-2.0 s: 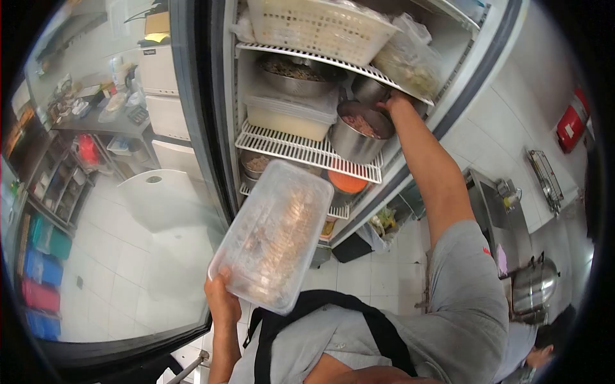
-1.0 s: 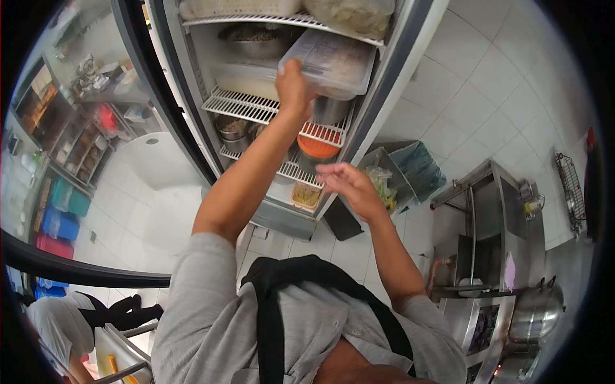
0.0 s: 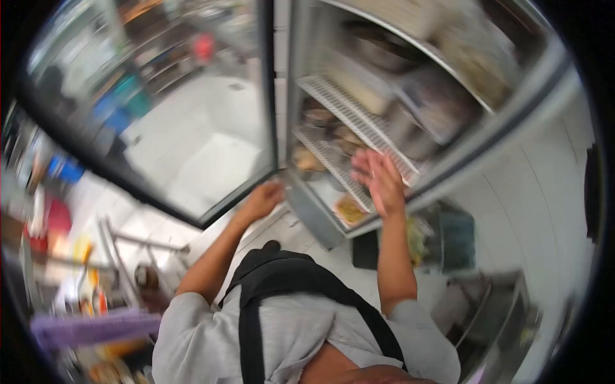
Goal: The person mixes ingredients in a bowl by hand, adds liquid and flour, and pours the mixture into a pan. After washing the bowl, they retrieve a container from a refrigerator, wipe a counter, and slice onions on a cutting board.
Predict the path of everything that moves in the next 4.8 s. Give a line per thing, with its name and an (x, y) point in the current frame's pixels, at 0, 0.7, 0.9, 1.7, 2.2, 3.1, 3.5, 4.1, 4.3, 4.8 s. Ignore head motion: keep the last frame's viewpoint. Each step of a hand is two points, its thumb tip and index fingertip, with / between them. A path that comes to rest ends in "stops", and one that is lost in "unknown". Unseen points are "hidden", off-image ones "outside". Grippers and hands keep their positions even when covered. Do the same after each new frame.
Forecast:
glass refrigerator door: (168, 101) (114, 112) (53, 132) (39, 189) stops
left hand: (284, 196)/(282, 186) (117, 212)/(118, 204) (109, 192)/(116, 180) (89, 152)/(94, 148) (70, 162)/(72, 161) (44, 228)/(46, 229) (48, 249)/(50, 251) unknown
right hand: (378, 161)/(370, 157) (159, 240)/(159, 235) (183, 242)/(186, 237) (166, 187)/(173, 189) (154, 142)/(162, 144) (87, 183)/(91, 182) (69, 214)/(72, 213) (37, 300)/(42, 306) (41, 316)/(45, 321) (58, 329)/(59, 333)

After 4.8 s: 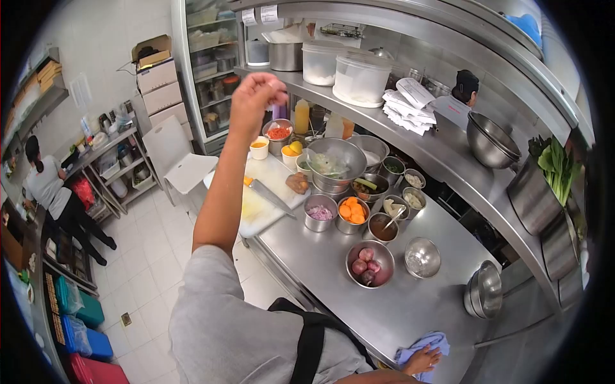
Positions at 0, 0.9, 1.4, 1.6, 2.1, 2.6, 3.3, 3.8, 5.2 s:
blue cleaning cloth: (426, 349) (414, 338) (406, 330) (401, 335) (392, 324) (407, 325) (407, 325) (392, 335) (361, 130)
steel mixing bowl: (422, 257) (422, 257) (422, 257) (422, 257) (422, 257) (422, 257) (422, 257) (422, 257) (347, 142)
left hand: (273, 84)/(274, 81) (274, 35)/(274, 37) (265, 34)/(265, 36) (265, 35)/(265, 38) (273, 98)/(276, 93) (318, 143)/(326, 139) (306, 130)/(321, 124) (403, 336)/(423, 323) (358, 129)/(361, 121)
right hand: (429, 346)/(439, 350) (427, 318)/(435, 327) (419, 329)/(426, 338) (413, 340)/(420, 349) (428, 320)/(432, 327) (438, 276)/(436, 285) (438, 307)/(437, 309) (420, 334)/(417, 330) (362, 131)/(368, 124)

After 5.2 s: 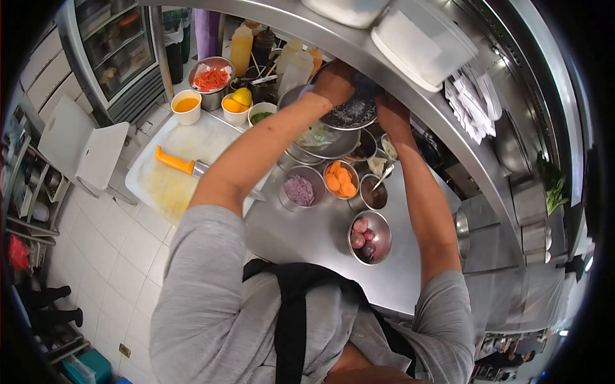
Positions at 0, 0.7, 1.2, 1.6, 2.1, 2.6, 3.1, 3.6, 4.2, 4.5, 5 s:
blue cleaning cloth: (363, 84) (350, 101) (338, 102) (354, 92) (345, 96) (345, 107) (278, 202) (243, 318) (263, 293) (322, 335) (275, 233)
steel mixing bowl: (350, 106) (338, 69) (328, 60) (336, 61) (355, 65) (349, 64) (320, 172) (337, 241) (304, 280) (349, 275) (394, 274)
left hand: (356, 81)/(361, 70) (342, 88)/(354, 83) (351, 87)/(365, 72) (347, 85)/(352, 79) (337, 87)/(346, 86) (327, 107)/(341, 99) (276, 197)/(267, 168) (256, 335)/(262, 310) (305, 295)/(311, 272) (350, 331)/(355, 318) (288, 248)/(287, 234)
right hand: (376, 93)/(381, 82) (373, 73)/(377, 66) (368, 65)/(372, 59) (373, 65)/(377, 57) (386, 65)/(390, 56) (383, 72)/(384, 73) (352, 175)/(352, 176) (377, 252)/(370, 247) (330, 303)/(323, 302) (380, 289)/(382, 283) (406, 288)/(402, 289)

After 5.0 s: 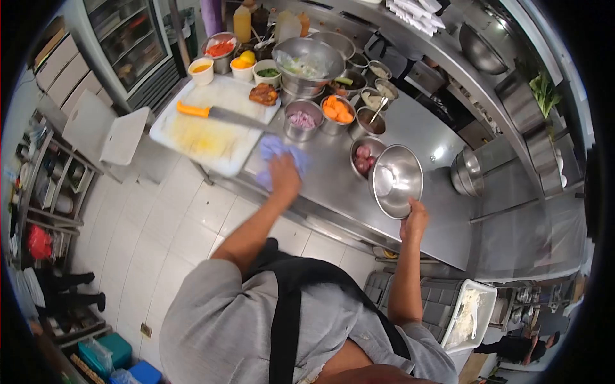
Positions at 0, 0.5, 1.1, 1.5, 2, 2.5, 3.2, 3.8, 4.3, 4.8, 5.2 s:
blue cleaning cloth: (282, 159) (318, 158) (299, 157) (299, 157) (299, 157) (299, 157) (299, 157) (299, 157) (299, 157) (307, 177) (231, 151)
steel mixing bowl: (397, 180) (408, 145) hidden hidden hidden hidden hidden hidden hidden hidden hidden
yellow-handled knife: (223, 115) (223, 115) (223, 115) (223, 115) (223, 115) (223, 115) (223, 115) (223, 115) (223, 115) (205, 110) (206, 112)
left hand: (293, 169)/(291, 156) (315, 156)/(323, 143) (255, 217)/(255, 209) (258, 341)/(256, 339) outside outside (243, 353)/(242, 347) (309, 201)/(309, 188) (223, 114)/(231, 102) (180, 118)/(184, 105) (223, 125)/(238, 121)
right hand: (413, 199)/(410, 201) (436, 156)/(432, 162) (507, 59)/(501, 53) (276, 287)/(273, 285) (227, 359)/(227, 356) outside (301, 265)/(301, 254) (333, 298)/(331, 298) (320, 174)/(322, 165) (319, 185)/(321, 183) (291, 122)/(294, 134)

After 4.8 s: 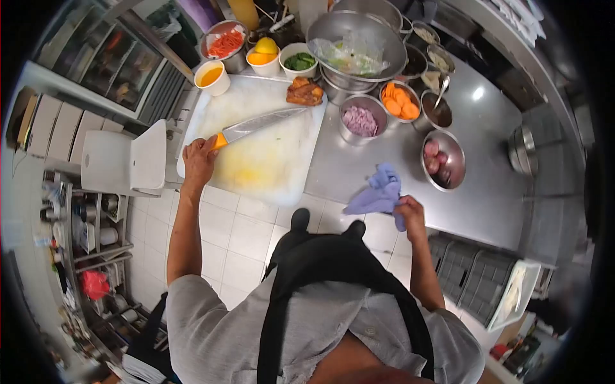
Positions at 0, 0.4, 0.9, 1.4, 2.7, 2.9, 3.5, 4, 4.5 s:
blue cleaning cloth: (379, 193) (297, 196) (337, 114) (347, 158) (436, 214) (458, 191) (494, 155) (468, 117) (494, 147)
steel pot of chopped onion: (361, 119) (361, 119) (399, 170) (439, 227) (361, 140) stops
left hand: (214, 153)/(213, 136) (285, 181)/(298, 163) (342, 128)/(350, 111) (346, 151)/(357, 141) (441, 229)/(453, 217) (472, 194)/(477, 181) (500, 167)/(504, 163) (481, 119)/(480, 110) (500, 158)/(505, 153)
right hand: (395, 208)/(397, 205) (363, 147)/(364, 154) (416, 184)/(410, 186) (450, 245)/(446, 244) (478, 238)/(471, 234) (498, 239)/(495, 238) (497, 236)/(499, 233) (524, 215)/(530, 212) (527, 165)/(529, 162)

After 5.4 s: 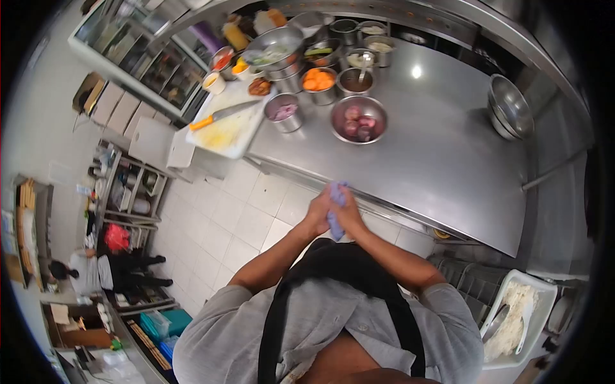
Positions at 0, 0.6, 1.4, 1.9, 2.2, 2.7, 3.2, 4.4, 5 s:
blue cleaning cloth: (336, 204) (415, 181) stops
yellow-handled knife: (221, 114) (221, 114) (221, 114) (223, 114) (219, 114) (203, 121) (208, 119) (209, 112) (200, 122)
dark red onion: hidden (371, 133) (330, 140) (265, 124) (236, 125) stops
left hand: (324, 187)/(338, 191) (237, 217)/(243, 214) (242, 116)/(246, 108) (206, 121)/(209, 112) (199, 121)/(204, 116) (183, 127)/(191, 119) (186, 125)/(196, 117) (188, 120)/(196, 113) (180, 128)/(189, 122)
right hand: (328, 201)/(333, 190) (415, 167)/(434, 170) (319, 136)/(331, 122) (242, 119)/(253, 109) (218, 123)/(226, 112) stops

